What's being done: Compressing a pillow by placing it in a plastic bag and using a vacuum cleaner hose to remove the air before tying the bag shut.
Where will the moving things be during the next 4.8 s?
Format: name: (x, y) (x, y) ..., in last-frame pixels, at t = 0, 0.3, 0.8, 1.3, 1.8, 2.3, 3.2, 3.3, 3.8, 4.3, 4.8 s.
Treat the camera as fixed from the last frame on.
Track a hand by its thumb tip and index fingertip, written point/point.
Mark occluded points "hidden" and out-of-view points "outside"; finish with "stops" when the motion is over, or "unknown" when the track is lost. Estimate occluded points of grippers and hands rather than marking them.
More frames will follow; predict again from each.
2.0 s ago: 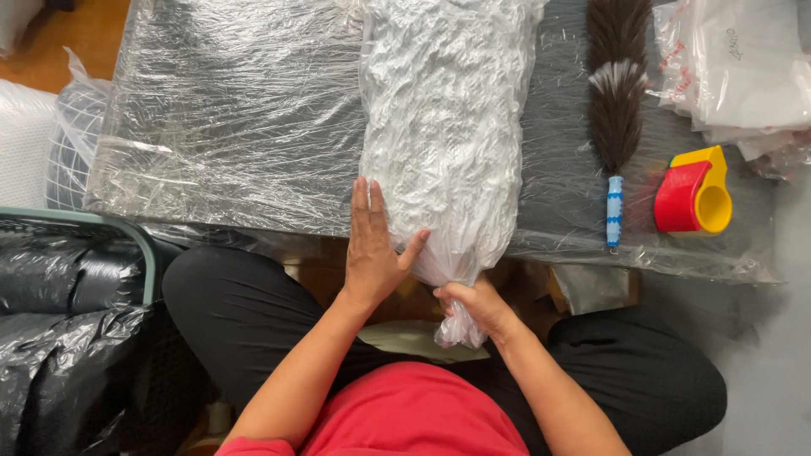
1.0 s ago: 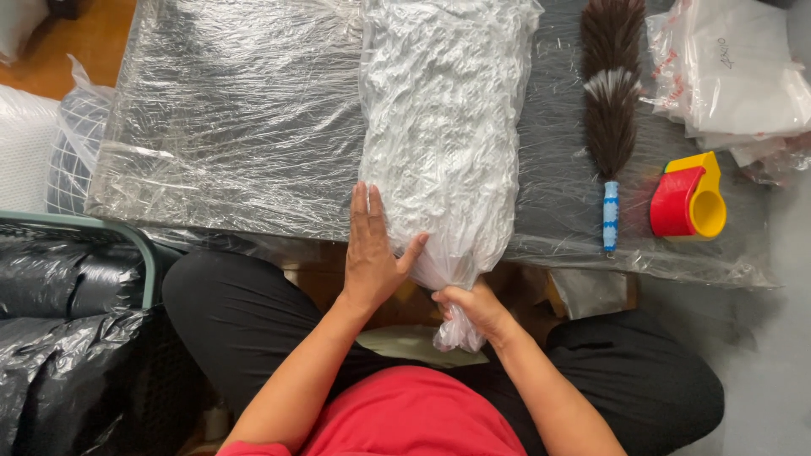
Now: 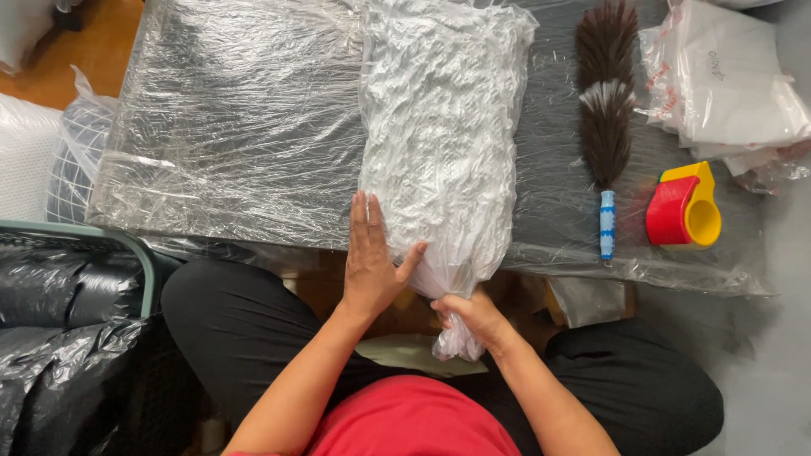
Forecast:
left hand: (427, 247)/(372, 196) (426, 247)/(371, 196) (426, 247)/(371, 197) (427, 247)/(372, 198) (426, 247)/(371, 197) (426, 248)/(371, 197) (416, 143)/(373, 156) (416, 138)/(378, 150) (414, 140)/(386, 138) (417, 201)/(409, 208) (432, 233)/(433, 251)
right hand: (435, 304)/(442, 305) (435, 304)/(443, 308) (435, 304)/(444, 307) (435, 304)/(442, 304) (435, 303)/(442, 306) (435, 304)/(443, 307) (441, 306)/(453, 309) (444, 305)/(456, 308) (444, 303)/(457, 308) (449, 301)/(453, 293) (452, 300)/(449, 283)

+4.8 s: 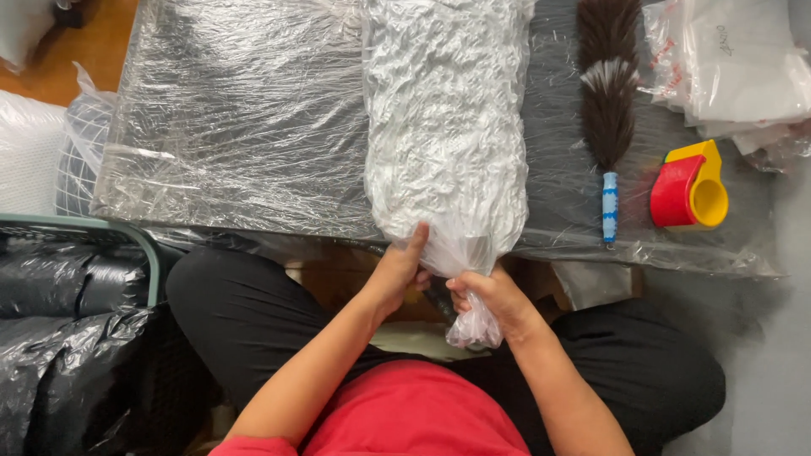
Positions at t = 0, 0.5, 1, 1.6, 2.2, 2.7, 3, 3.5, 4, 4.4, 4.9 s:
left hand: (430, 218)/(433, 238) (468, 225)/(446, 233) (459, 251)/(435, 276) (518, 34)/(512, 8) (536, 28)/(519, 4) outside outside outside outside (382, 121)/(363, 91) (360, 134)/(350, 113)
right hand: (452, 286)/(450, 270) (449, 283)/(449, 272) (450, 286)/(453, 281) (439, 288)/(443, 285) (431, 295)/(430, 285) (435, 290)/(436, 269) (437, 289)/(435, 270) (436, 294)/(437, 281) (439, 289)/(444, 286) (438, 284)/(448, 291) (439, 283)/(450, 293)

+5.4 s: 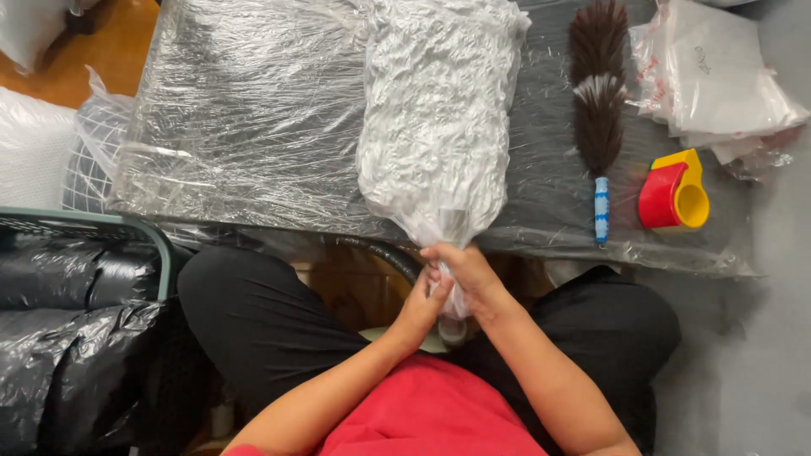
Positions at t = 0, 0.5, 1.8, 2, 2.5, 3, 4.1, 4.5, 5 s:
white pillow in clear plastic bag: (437, 114) (433, 117) (435, 87) (437, 92) (435, 89) (441, 82) (458, 87) stops
vacuum hose with gray nozzle: (451, 285) (441, 290) (419, 285) (422, 286) (424, 287) (434, 299) (369, 310) (363, 298) (433, 254)
left hand: (456, 277)/(444, 268) (450, 267)/(439, 263) (451, 277)/(435, 276) (451, 280)/(436, 273) (449, 288)/(434, 270) (455, 324)/(436, 286) (406, 319)/(400, 324) (392, 290)/(393, 307) (445, 245)/(434, 251)
right hand: (423, 254)/(435, 266) (410, 253)/(420, 266) (418, 196)/(421, 202) (421, 191)/(424, 199) (422, 186)/(423, 194) (440, 169)/(442, 184) (482, 209)/(491, 212) (484, 198)/(491, 200) (482, 198)/(489, 202)

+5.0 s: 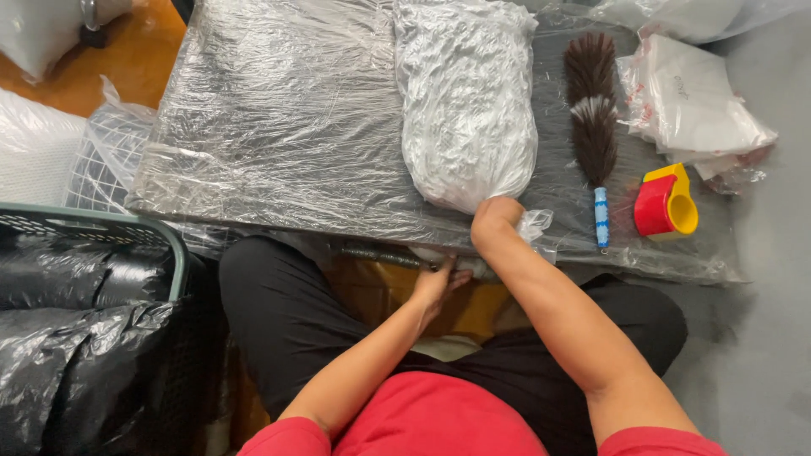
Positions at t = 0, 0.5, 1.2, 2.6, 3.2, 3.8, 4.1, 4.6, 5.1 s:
white pillow in clear plastic bag: (466, 106) (464, 108) (458, 114) (456, 120) (470, 98) (476, 103) (483, 92) (450, 105) (439, 117)
vacuum hose with gray nozzle: (444, 261) (437, 257) (464, 277) stops
left hand: (455, 252)/(442, 260) (470, 260)/(460, 265) (377, 329)/(384, 328) outside (289, 323)/(286, 329) (466, 125)/(425, 149) (472, 109)/(434, 119) (526, 216)/(533, 150) (466, 162)/(454, 129)
right hand: (488, 209)/(493, 214) (489, 208)/(495, 216) (501, 219)/(506, 215) (502, 219)/(511, 208) (497, 208)/(500, 211) (490, 215)/(486, 223) (485, 213)/(481, 222) (444, 226)/(452, 233) (450, 247)/(459, 249)

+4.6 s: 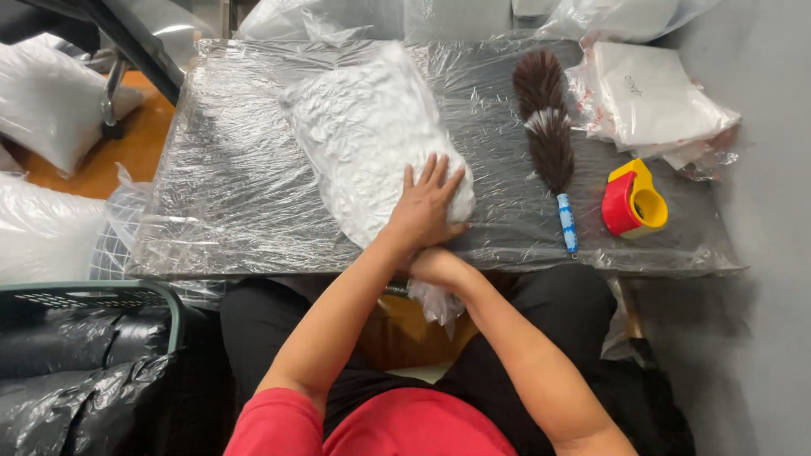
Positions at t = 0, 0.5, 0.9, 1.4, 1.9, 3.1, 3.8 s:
white pillow in clear plastic bag: (378, 147) (377, 157) (381, 158) (374, 93) (412, 146) (417, 165) (420, 165)
left hand: (466, 236)/(463, 174) (403, 195)/(386, 167) (365, 190)/(349, 201) (442, 139)/(412, 83) (466, 236)/(469, 195) (429, 288)/(440, 290) (445, 286)/(452, 293)
right hand: (390, 256)/(406, 261) (414, 274)/(426, 274) (416, 273)/(427, 278) (401, 208)/(413, 218) (416, 256)/(420, 267) (431, 310)/(451, 272) (440, 315)/(448, 280)

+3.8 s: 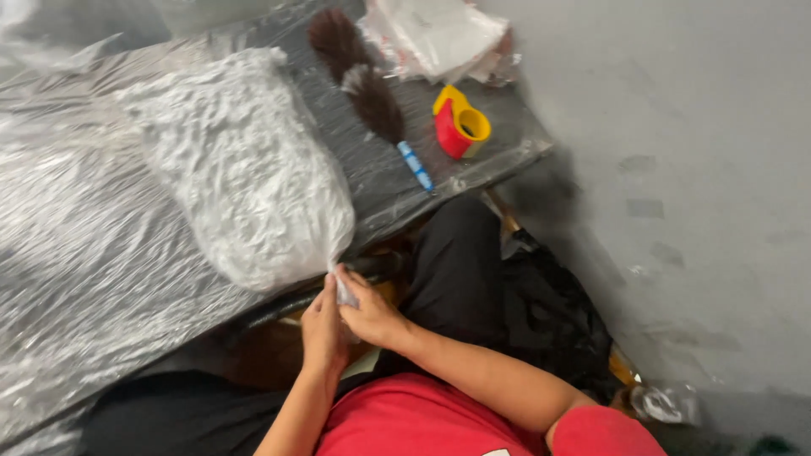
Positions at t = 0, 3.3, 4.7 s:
white pillow in clear plastic bag: (247, 171) (244, 155) (255, 202)
left hand: (333, 278)/(346, 280) (332, 277)/(337, 277) (323, 293)/(326, 291)

